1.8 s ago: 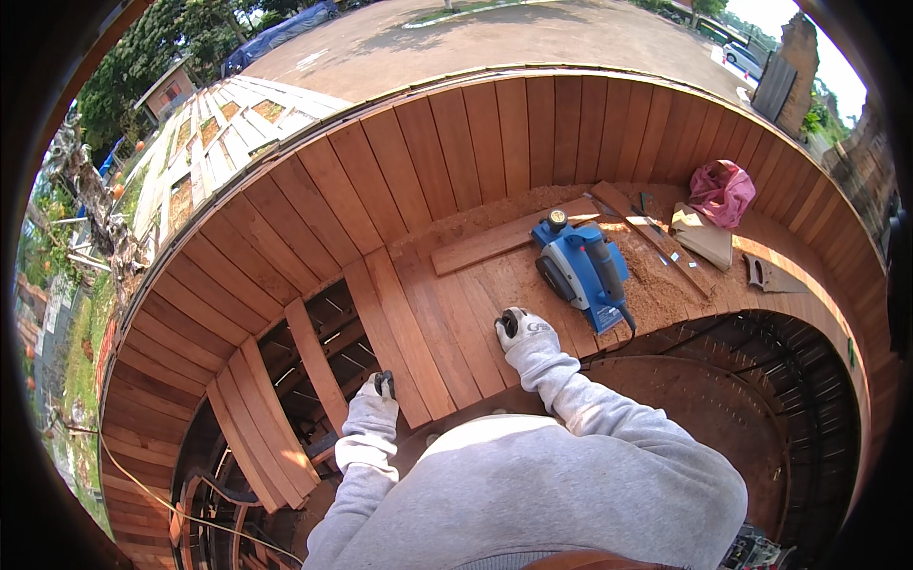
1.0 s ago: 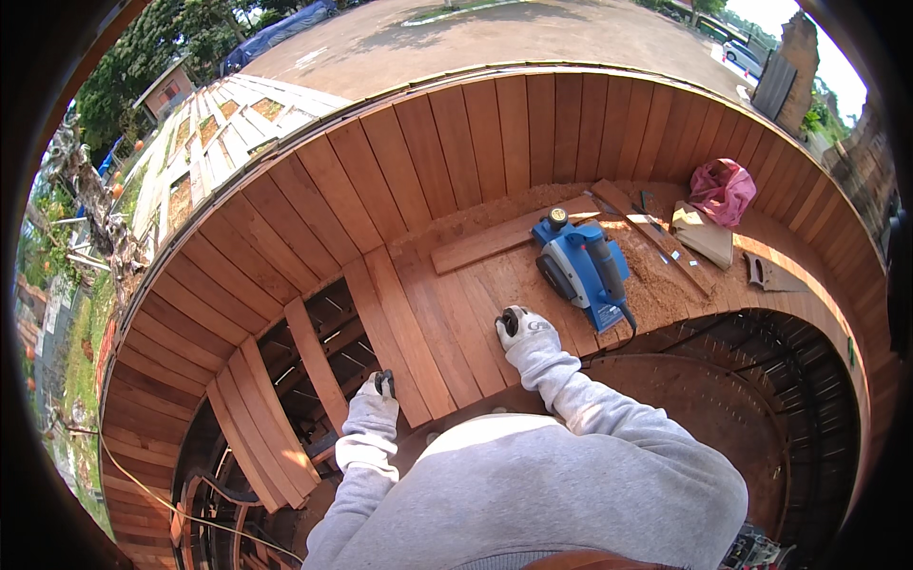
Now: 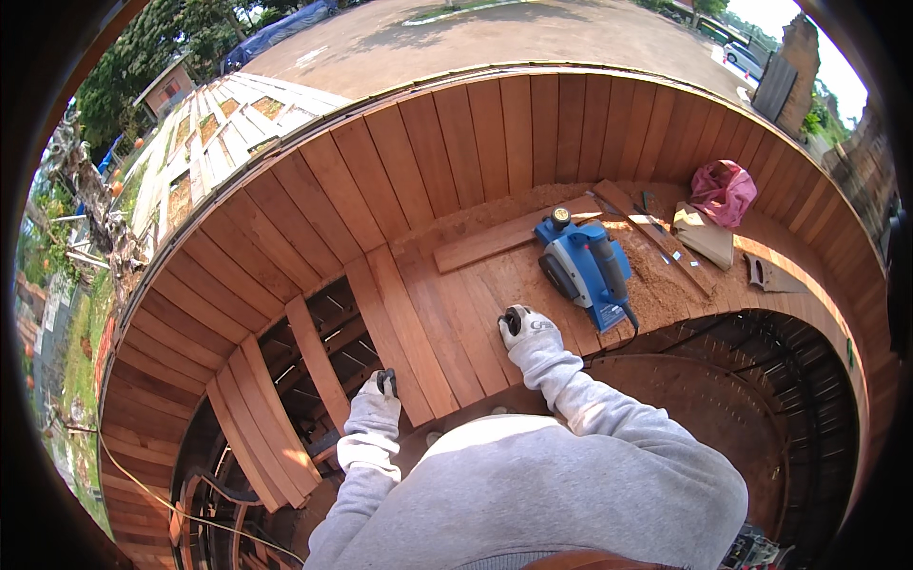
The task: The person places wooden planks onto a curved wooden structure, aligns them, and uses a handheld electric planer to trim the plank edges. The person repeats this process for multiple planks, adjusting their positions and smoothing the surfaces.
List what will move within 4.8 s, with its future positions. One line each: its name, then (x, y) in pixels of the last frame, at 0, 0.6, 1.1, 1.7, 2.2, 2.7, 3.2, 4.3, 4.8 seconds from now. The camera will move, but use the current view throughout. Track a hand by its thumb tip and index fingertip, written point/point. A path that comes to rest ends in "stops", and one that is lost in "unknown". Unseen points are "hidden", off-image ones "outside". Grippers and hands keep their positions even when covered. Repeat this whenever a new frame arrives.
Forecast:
left hand: (388, 378)/(383, 378) (390, 377)/(386, 375) (388, 377)/(384, 375) (390, 377)/(385, 377) (388, 378)/(385, 374) (390, 376)/(386, 373) (389, 377)/(386, 374) (359, 372)/(359, 364) (361, 396)/(333, 372)
right hand: (504, 321)/(512, 317) (507, 320)/(514, 317) (506, 320)/(514, 317) (506, 319)/(514, 317) (505, 320)/(513, 317) (506, 319)/(515, 317) (506, 319)/(515, 317) (522, 311)/(538, 287) (523, 306)/(541, 285)

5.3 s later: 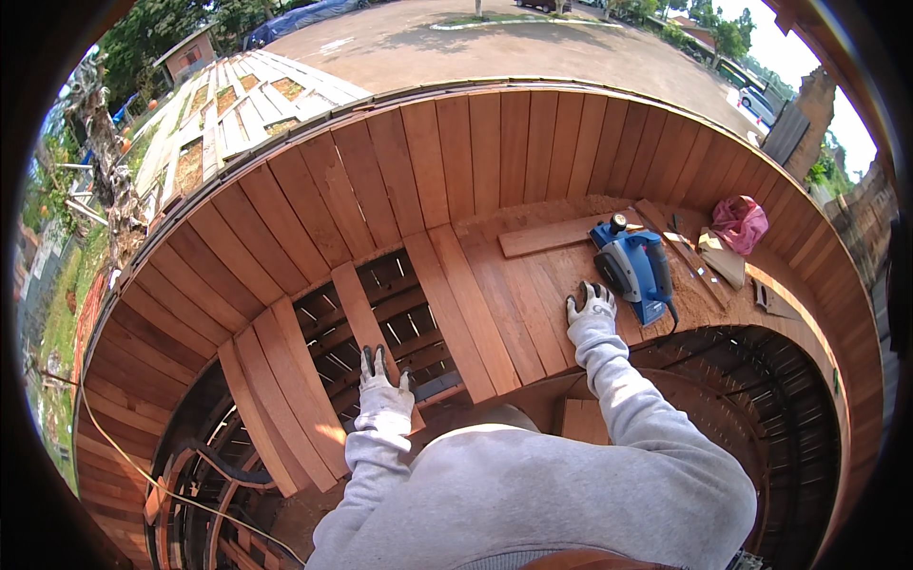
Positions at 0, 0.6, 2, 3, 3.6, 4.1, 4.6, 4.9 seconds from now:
right hand: (570, 301)/(587, 283) (570, 301)/(587, 285) (571, 301)/(591, 283) (572, 301)/(589, 284) (570, 300)/(588, 283) (570, 301)/(588, 284) (572, 295)/(590, 279) (593, 307)/(594, 304)

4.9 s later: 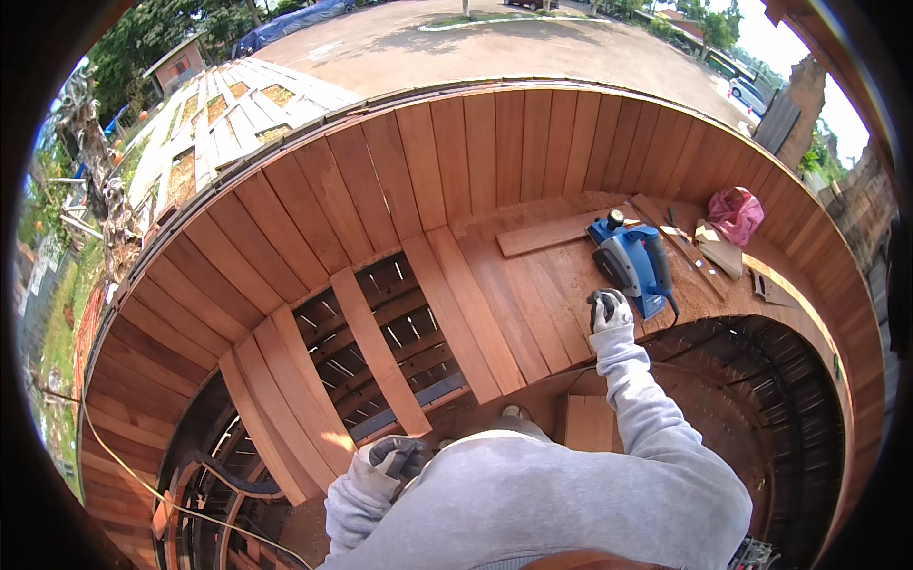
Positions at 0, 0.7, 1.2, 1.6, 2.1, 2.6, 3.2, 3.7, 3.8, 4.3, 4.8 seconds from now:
left hand: (409, 454)/(416, 447) (439, 477)/(443, 472) (447, 465)/(452, 460) (449, 462)/(454, 457) (449, 460)/(453, 455) (449, 463)/(454, 457) (449, 467)/(454, 461) (435, 472)/(441, 465) (432, 475)/(438, 467) (425, 480)/(433, 472) (439, 480)/(447, 471)

